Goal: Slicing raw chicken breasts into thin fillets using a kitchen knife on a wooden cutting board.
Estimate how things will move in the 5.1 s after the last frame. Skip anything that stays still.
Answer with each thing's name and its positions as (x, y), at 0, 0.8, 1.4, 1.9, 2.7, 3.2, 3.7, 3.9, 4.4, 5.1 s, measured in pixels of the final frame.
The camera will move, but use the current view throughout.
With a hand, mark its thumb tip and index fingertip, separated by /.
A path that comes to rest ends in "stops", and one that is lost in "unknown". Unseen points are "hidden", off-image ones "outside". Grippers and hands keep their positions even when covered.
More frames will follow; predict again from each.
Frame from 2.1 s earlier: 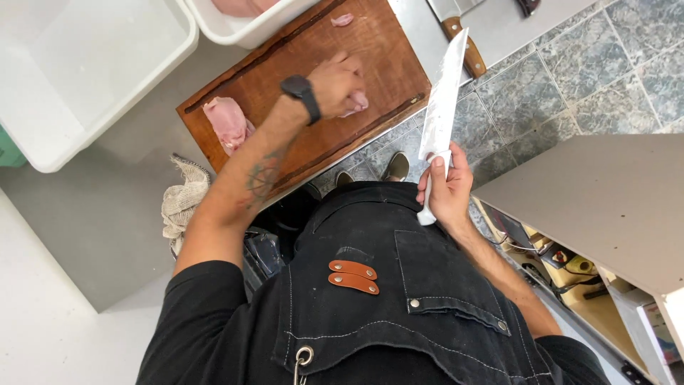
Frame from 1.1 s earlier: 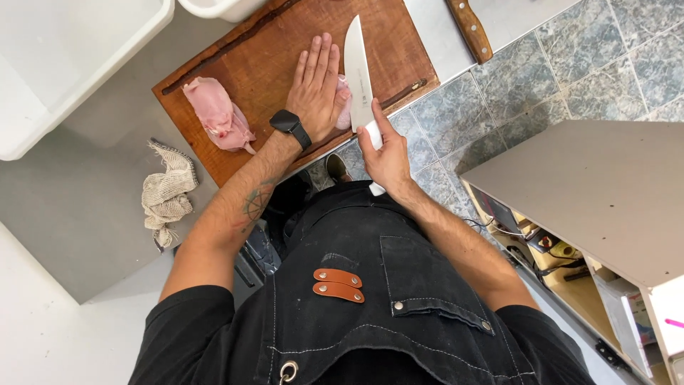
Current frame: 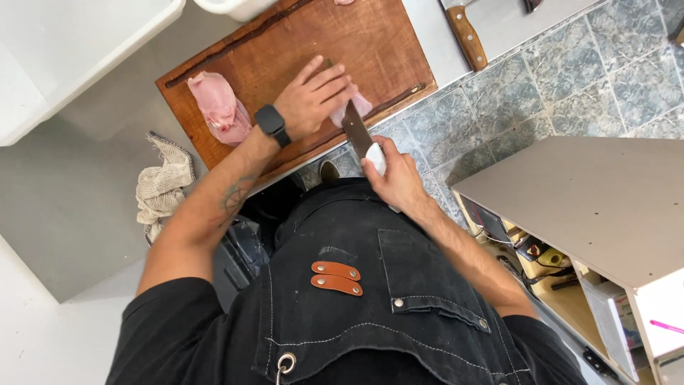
white-handled kitchen knife: (359, 137) (348, 165) (469, 62) (458, 17) (466, 6) (458, 3) outside (455, 9) (436, 76) (399, 138)
small chicken fillet: (348, 105) (336, 100) (347, 103) (209, 89) (215, 96) (215, 96) (215, 96) (215, 96) (215, 96) hidden
large chicken breast: hidden hidden hidden hidden outside outside outside (358, 29) (352, 45) (343, 57)
left hand: (334, 95)/(350, 80) (270, 65)/(277, 55) (343, 93)/(339, 80) (192, 59)/(181, 46) outside outside outside/(382, 10) (382, 48)/(371, 30) (346, 47)/(332, 54) (338, 35)/(324, 48)
right hand: (365, 160)/(372, 136) (376, 199)/(358, 177) (483, 125)/(491, 87) (473, 82)/(480, 39) (471, 71)/(484, 33) (471, 60)/(476, 23) (480, 51)/(480, 17) (483, 49)/(473, 23) (449, 82)/(428, 54) (404, 146)/(398, 112)

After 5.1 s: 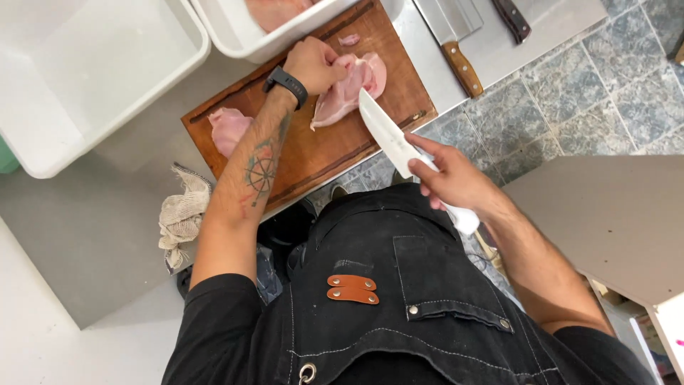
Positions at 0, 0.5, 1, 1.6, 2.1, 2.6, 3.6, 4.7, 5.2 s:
white-handled kitchen knife: (405, 157) (380, 193) (407, 123) (386, 114) (381, 112) (432, 118) (375, 124) (350, 121) (350, 121)
large chicken breast: (351, 88) (354, 88) (354, 86) (340, 97) (340, 97) (358, 90) (390, 59) stops
narrow chicken tenderloin: hidden hidden (323, 67) (273, 141) (214, 153) (276, 137) (290, 122) (324, 103) (326, 103)
left hand: (346, 70)/(333, 81) (343, 76)/(325, 77) (329, 71)/(333, 57) (249, 138)/(245, 145) (192, 152)/(191, 157) (356, 99)/(350, 68) (300, 142)/(284, 140) (339, 119)/(315, 88) (338, 120)/(316, 89)
right hand: (411, 164)/(404, 134) (387, 194)/(368, 173) (410, 134)/(411, 102) (388, 132)/(384, 99) (389, 141)/(387, 104) (436, 141)/(446, 108) (384, 147)/(387, 111) (357, 141)/(356, 108) (357, 141)/(356, 108)

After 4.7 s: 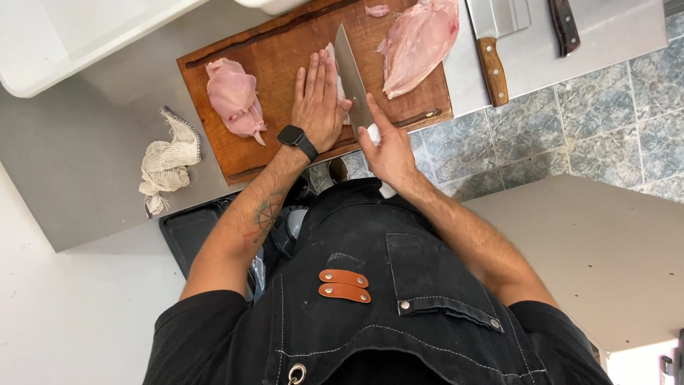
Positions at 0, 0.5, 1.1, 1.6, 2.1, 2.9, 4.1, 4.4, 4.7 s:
white-handled kitchen knife: (360, 107) (360, 107) (363, 127) (370, 142) (356, 149) (482, 166) (391, 114) (403, 115) (418, 116)
stack of chicken fillets: (234, 97) (234, 97) (234, 97) (234, 97) (234, 97) (234, 97) (239, 93) outside outside
narrow chicken tenderloin: (336, 81) (339, 81) (340, 85) (346, 93) (342, 98) (314, 98) (271, 86) stops
left hand: (349, 101)/(330, 59) (347, 102)/(331, 61) (348, 101)/(331, 60) (350, 101)/(332, 61) (330, 87)/(323, 95) (302, 74)/(294, 55) (230, 77)/(229, 74) outside (256, 62)/(244, 82)
right hand: (362, 130)/(369, 94) (363, 130)/(370, 94) (368, 149)/(371, 116) (376, 164)/(375, 129) (375, 204)/(360, 166) (482, 227)/(493, 187) (417, 154)/(413, 135) (428, 160)/(428, 139) (439, 170)/(445, 147)

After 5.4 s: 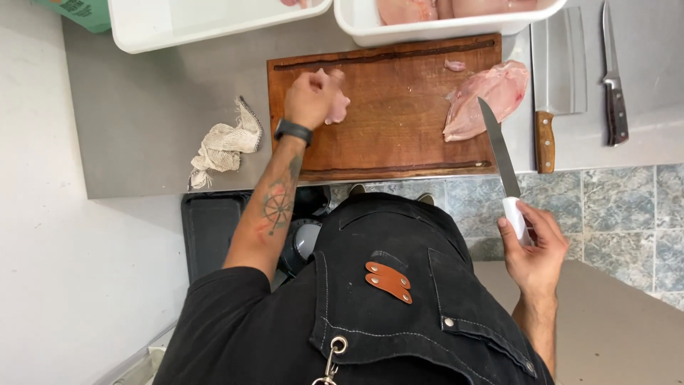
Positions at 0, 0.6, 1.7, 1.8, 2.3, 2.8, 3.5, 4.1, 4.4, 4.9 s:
white-handled kitchen knife: (507, 176) (503, 179) (548, 184) (530, 177) (430, 124) (414, 140) (407, 169) (409, 144) (425, 149) (418, 123)
large chicken breast: (486, 99) (486, 99) (492, 107) (460, 98) (410, 105) (415, 100) (419, 102) (412, 103) (409, 106) (408, 98)
narrow chicken tenderloin: (335, 99) (298, 93) stops
left hand: (338, 72)/(326, 83) (288, 72)/(290, 65) (482, 105)/(472, 76) (460, 98)/(443, 65) (387, 142)/(385, 120) (407, 153)/(397, 90) (383, 115)/(418, 104) (369, 106)/(381, 97) (372, 103)/(377, 101) (409, 156)/(403, 94)
right hand: (501, 222)/(516, 203) (497, 224)/(514, 205) (535, 218)/(541, 206) (513, 205)/(516, 204) (430, 135)/(440, 99) (415, 155)/(422, 123) (414, 190)/(416, 155) (411, 157)/(417, 122) (427, 167)/(439, 128) (420, 139)/(428, 106)

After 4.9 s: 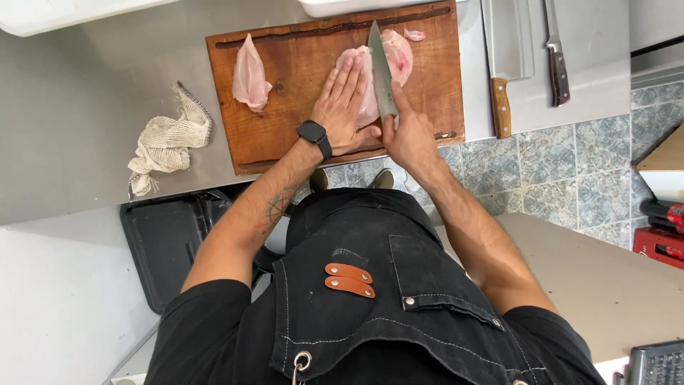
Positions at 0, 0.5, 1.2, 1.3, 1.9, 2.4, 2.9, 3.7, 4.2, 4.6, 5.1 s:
white-handled kitchen knife: (386, 98) (381, 121) (408, 202) (410, 195) (403, 150) (378, 119) (393, 176) (444, 155) (462, 115) (417, 94) (436, 94)
large chicken breast: (374, 73) (376, 75) (378, 78) (377, 74) (387, 70) (386, 74) (386, 74) (386, 74) (399, 68) (398, 82) (398, 82)
thin chicken slice: hidden hidden hidden hidden (352, 61) (349, 63) (336, 73) (247, 59) (248, 76) stops
white tub of chicken breasts: (358, 5) (358, 5) (358, 5) (358, 5) (358, 5) (358, 5) (358, 5) (358, 5) (358, 5) (358, 5) outside
left hand: (381, 134)/(366, 69) (379, 138)/(363, 69) (367, 113)/(356, 88) (349, 107)/(350, 79) (370, 75)/(347, 65) (345, 64)/(346, 54) (328, 59)/(329, 59) (253, 71)/(217, 36) (411, 89)/(386, 48) (365, 94)/(353, 68) (407, 4)/outside
right hand: (390, 116)/(394, 80) (385, 138)/(388, 103) (415, 218)/(405, 184) (417, 209)/(409, 174) (407, 167)/(410, 128) (381, 134)/(387, 99) (392, 185)/(385, 149) (442, 170)/(454, 127) (453, 138)/(470, 109) (412, 118)/(424, 78) (427, 116)/(452, 85)

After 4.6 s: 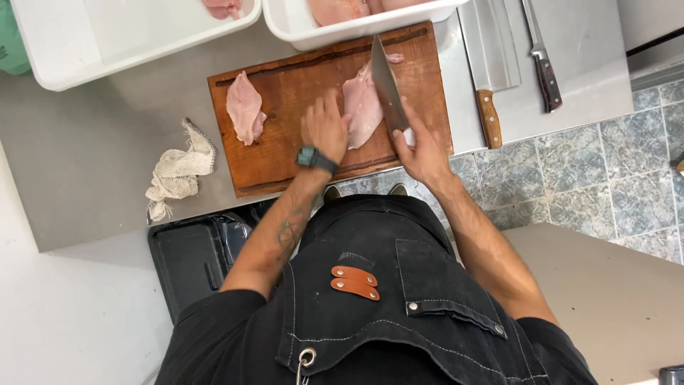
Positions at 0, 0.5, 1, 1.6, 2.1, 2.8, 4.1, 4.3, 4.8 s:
white-handled kitchen knife: (395, 110) (413, 109) (390, 100) (382, 94) (382, 122) (389, 170) (399, 198) (399, 173) (355, 105)
large chicken breast: (364, 105) (364, 105) (364, 105) (364, 93) (371, 91) (376, 90) (364, 96) stops
left hand: (353, 114)/(339, 90) (383, 28)/outside unknown
right hand: (393, 133)/(399, 95) (407, 130)/(429, 99) (392, 117)/(400, 83) (381, 119)/(385, 84) (383, 140)/(384, 105) (392, 184)/(390, 152) (404, 218)/(396, 185) (405, 196)/(398, 159) (363, 124)/(357, 92)

